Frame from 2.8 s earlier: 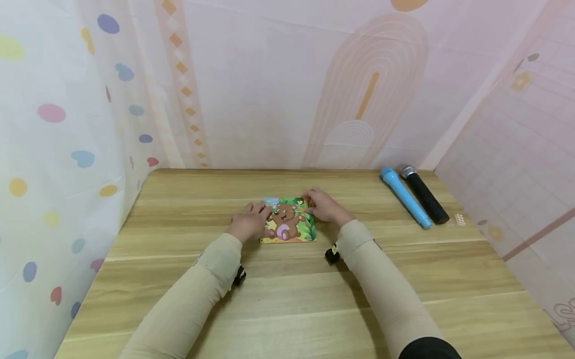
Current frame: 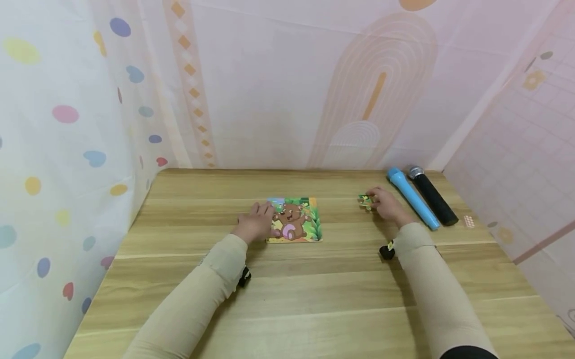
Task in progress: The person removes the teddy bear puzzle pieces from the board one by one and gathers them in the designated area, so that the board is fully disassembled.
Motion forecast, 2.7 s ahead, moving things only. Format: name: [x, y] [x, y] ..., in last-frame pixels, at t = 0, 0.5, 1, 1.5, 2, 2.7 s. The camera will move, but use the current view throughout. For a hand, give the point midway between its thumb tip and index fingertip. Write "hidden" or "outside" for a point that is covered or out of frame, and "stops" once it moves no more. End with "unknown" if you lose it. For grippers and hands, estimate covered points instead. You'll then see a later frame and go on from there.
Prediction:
green and yellow corner puzzle piece: [366, 201] [378, 203] stops
right hand: [354, 200] [367, 200] [370, 201] [370, 197] [333, 192] [295, 199]

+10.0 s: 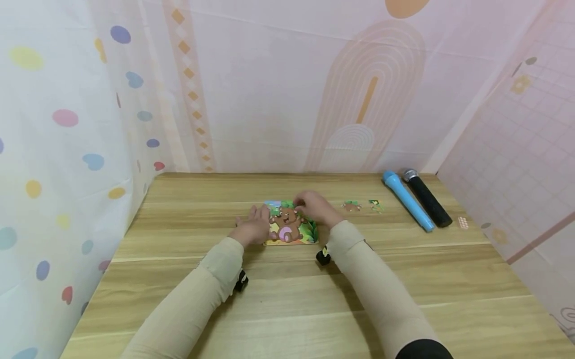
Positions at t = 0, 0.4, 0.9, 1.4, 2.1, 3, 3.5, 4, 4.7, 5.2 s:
blue and green corner puzzle piece: [274, 207] [274, 207] [274, 207] [274, 207] [274, 206] [287, 207] [304, 205] [317, 205] [326, 207] [328, 208]
right hand: [282, 207] [267, 214] [268, 213] [267, 211] [265, 201] [278, 199] [294, 199] [306, 199] [317, 202] [317, 203]

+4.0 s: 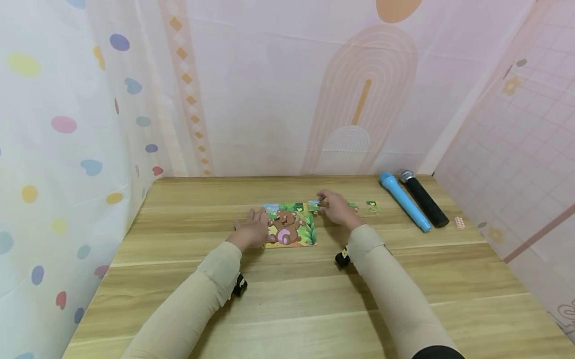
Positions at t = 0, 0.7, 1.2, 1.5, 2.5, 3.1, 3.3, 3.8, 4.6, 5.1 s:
blue and green corner puzzle piece: [314, 206] [324, 209] [325, 210] [326, 210] hidden [327, 207] stops
right hand: [304, 201] [315, 204] [315, 205] [316, 206] [294, 225] stops

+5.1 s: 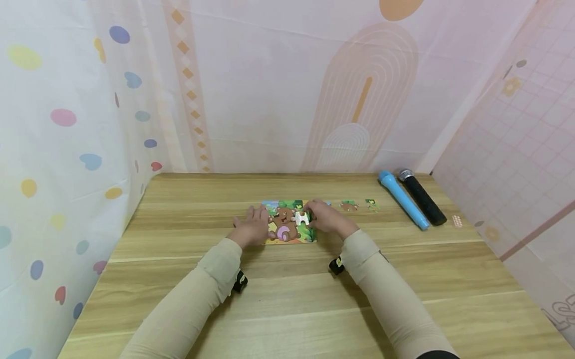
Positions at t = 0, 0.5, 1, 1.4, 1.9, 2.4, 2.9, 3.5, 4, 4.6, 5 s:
bear paw and leaves puzzle piece: [301, 217] [302, 216] [302, 215] [303, 215] [312, 214] [326, 212] [341, 211] [359, 212] [374, 216] [382, 221] [382, 222]
right hand: [291, 219] [292, 217] [291, 216] [293, 215] [303, 212] [317, 210] [331, 209] [349, 211] [364, 214] [368, 221] [369, 222]

